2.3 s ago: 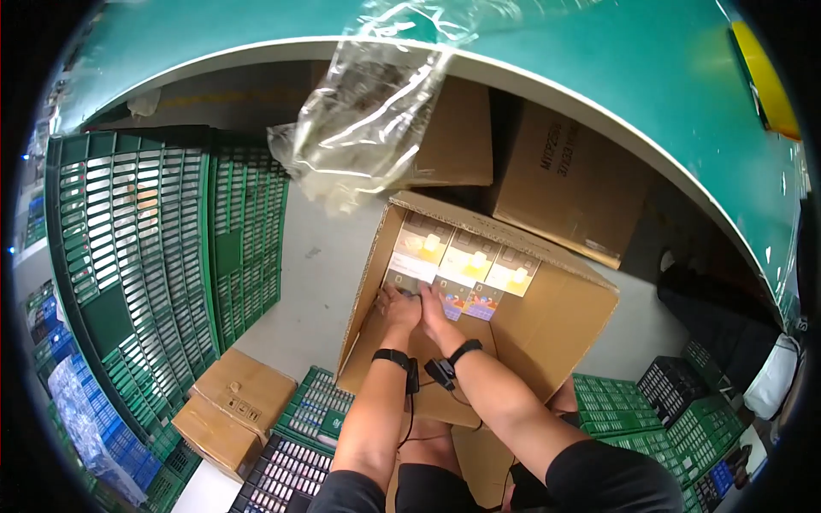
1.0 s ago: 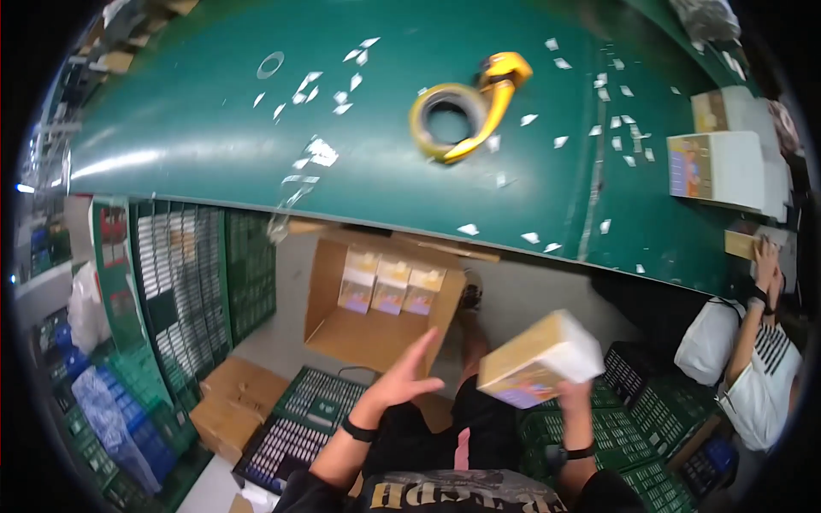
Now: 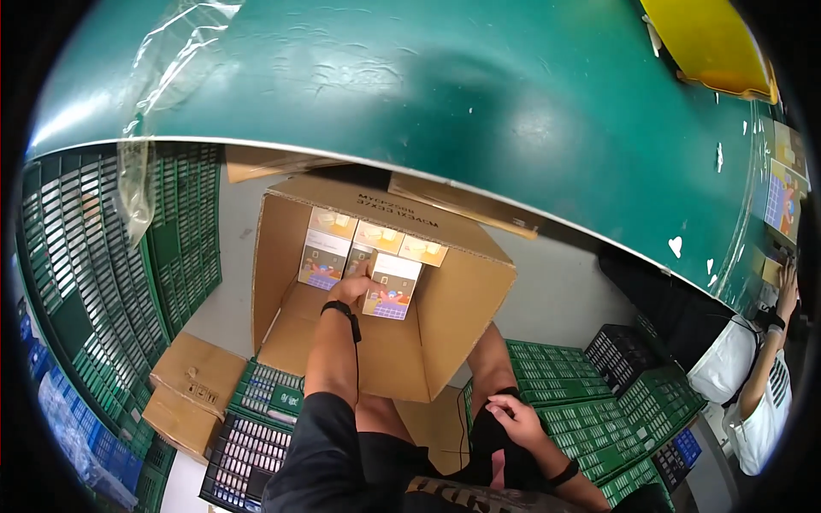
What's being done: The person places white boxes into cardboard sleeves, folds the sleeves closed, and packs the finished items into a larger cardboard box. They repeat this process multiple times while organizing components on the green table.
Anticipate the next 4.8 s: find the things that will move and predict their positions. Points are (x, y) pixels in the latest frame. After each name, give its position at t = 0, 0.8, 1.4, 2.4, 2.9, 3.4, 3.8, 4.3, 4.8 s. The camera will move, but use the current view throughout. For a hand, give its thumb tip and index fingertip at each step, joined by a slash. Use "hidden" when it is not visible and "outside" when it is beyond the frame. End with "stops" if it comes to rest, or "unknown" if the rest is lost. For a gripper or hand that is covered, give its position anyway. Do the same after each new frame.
closed printed product box: (391, 285) (371, 271) (371, 271) (371, 271) (371, 271) (371, 271) hidden hidden hidden
open printed product box: (785, 203) (785, 203) (785, 203) hidden (787, 312) (782, 263) (795, 241) hidden hidden
yellow tape dispenser: (712, 45) (712, 45) (712, 45) (712, 45) (712, 45) (712, 45) (612, 5) outside hidden
left hand: (386, 289)/(385, 266) (425, 324)/(428, 314) (240, 363)/(242, 354) (790, 258)/(798, 224) (774, 290)/(783, 269) unknown
right hand: (495, 410)/(493, 399) (507, 387)/(499, 381) (598, 365)/(591, 357) (677, 356)/(672, 342) (771, 320)/(768, 286) (772, 283)/(768, 264) (775, 263)/(766, 246) (718, 301)/(715, 279) (682, 291)/(684, 262)

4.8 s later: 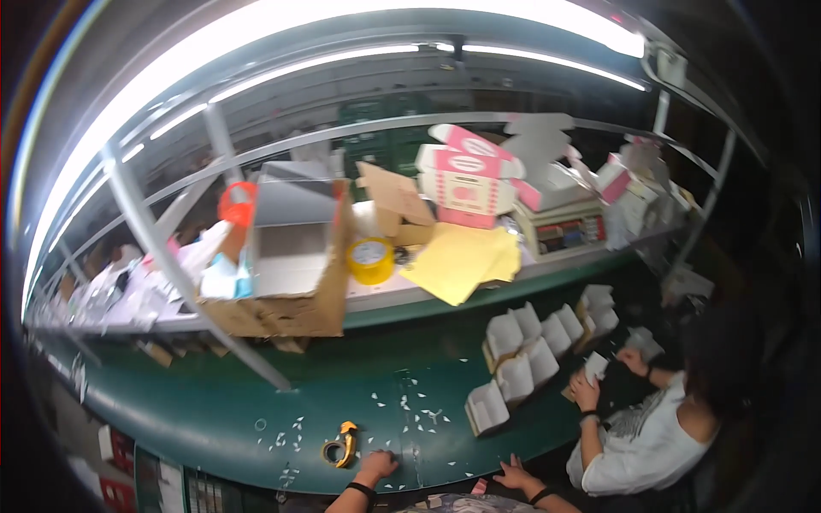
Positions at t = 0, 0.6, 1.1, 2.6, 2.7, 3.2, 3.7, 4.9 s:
closed printed product box: hidden hidden (498, 424) (498, 424) (498, 424) (436, 420) (431, 457) outside
left hand: (394, 462)/(388, 456) (383, 434)/(381, 430) (477, 501)/(480, 503) (453, 452)/(455, 441) (455, 446)/(458, 434) (446, 453)/(453, 429) (427, 462)/(431, 451) outside
right hand: (491, 477)/(500, 460) (498, 473)/(510, 455) (485, 486)/(484, 482) (511, 499)/(514, 491) (505, 499)/(509, 491) (491, 493)/(494, 486) (479, 475)/(474, 462) outside

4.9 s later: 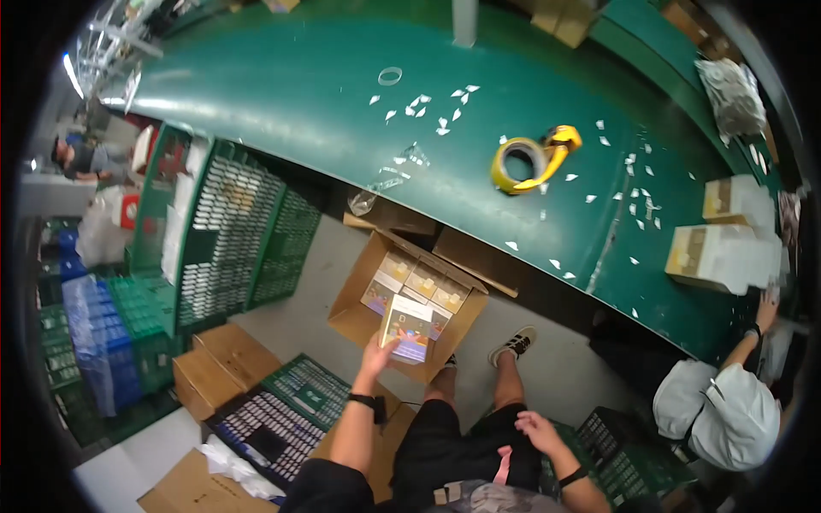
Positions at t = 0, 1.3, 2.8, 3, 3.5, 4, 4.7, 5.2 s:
open printed product box: (708, 256) (708, 256) (708, 256) (708, 256) (708, 256) (703, 255) (699, 274) (706, 271)
closed printed product box: (407, 328) (401, 305) (410, 321) (410, 321) hidden hidden hidden hidden
left hand: (397, 342)/(394, 334) (415, 323)/(393, 296) (397, 323)/(396, 322) (406, 311)/(408, 310) (570, 312)/(564, 300) (687, 233)/(665, 225) (655, 256)/(650, 267) (640, 239)/(637, 248)
right hand: (519, 425)/(518, 419) (501, 435)/(498, 433) (549, 420)/(545, 417) (574, 406)/(567, 405) (585, 410)/(575, 412) (641, 360)/(632, 359) (680, 281)/(665, 293) (652, 337)/(631, 354)

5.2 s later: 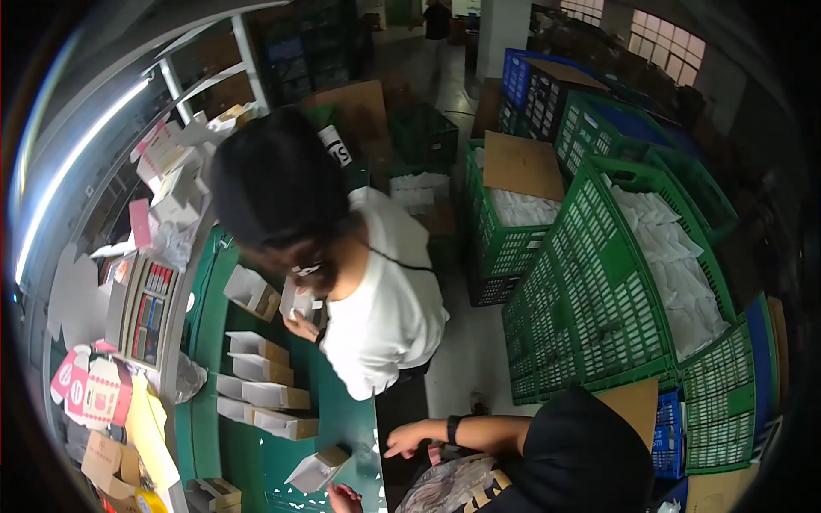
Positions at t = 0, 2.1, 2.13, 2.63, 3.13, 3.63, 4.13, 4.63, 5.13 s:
open printed product box: (318, 469) (318, 469) (318, 469) (318, 469) (318, 469) (318, 469) (318, 469) (338, 452) (294, 437)
bunch of open white boxes: hidden (226, 497) (227, 492) (227, 487) (233, 489) (247, 468) (253, 456) stops
bunch of open white boxes: hidden hidden hidden hidden hidden outside (262, 490) stops
left hand: (334, 489)/(340, 485) outside outside outside outside outside (284, 497)/(283, 499) outside (336, 512)/(333, 509)
right hand: (384, 458)/(404, 456) (227, 493)/(208, 485) (225, 492)/(208, 483) (203, 478)/(192, 471) (253, 483)/(245, 484) (258, 469)/(262, 464) (273, 467)/(265, 458) (354, 449)/(347, 448) (311, 452)/(302, 444)

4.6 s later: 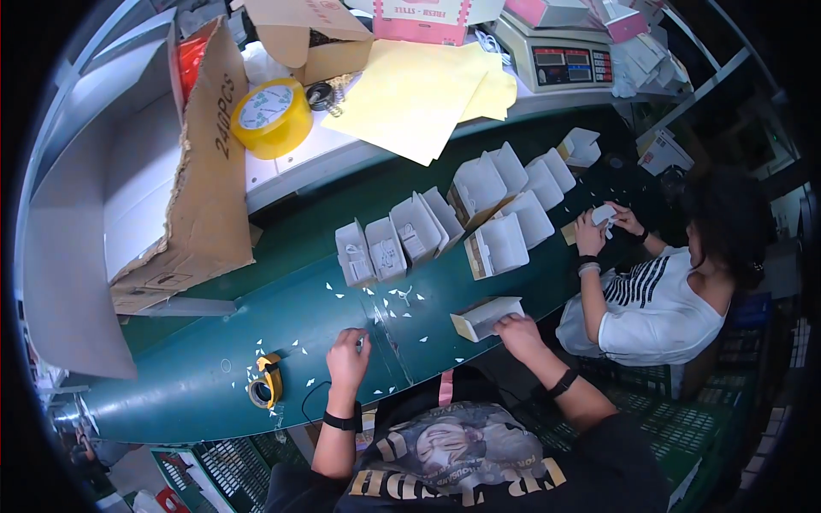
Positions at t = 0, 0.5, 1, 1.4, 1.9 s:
open printed product box: (488, 319) (467, 261) stops
left hand: (363, 336)/(359, 331) (404, 346)/(403, 339) (451, 382)/(449, 359) (450, 412)/(453, 386) (454, 426)/(464, 414)
right hand: (500, 334)/(496, 326) (461, 287)/(464, 273) (429, 301)/(430, 292) (350, 334)/(348, 334) (365, 398)/(366, 413)

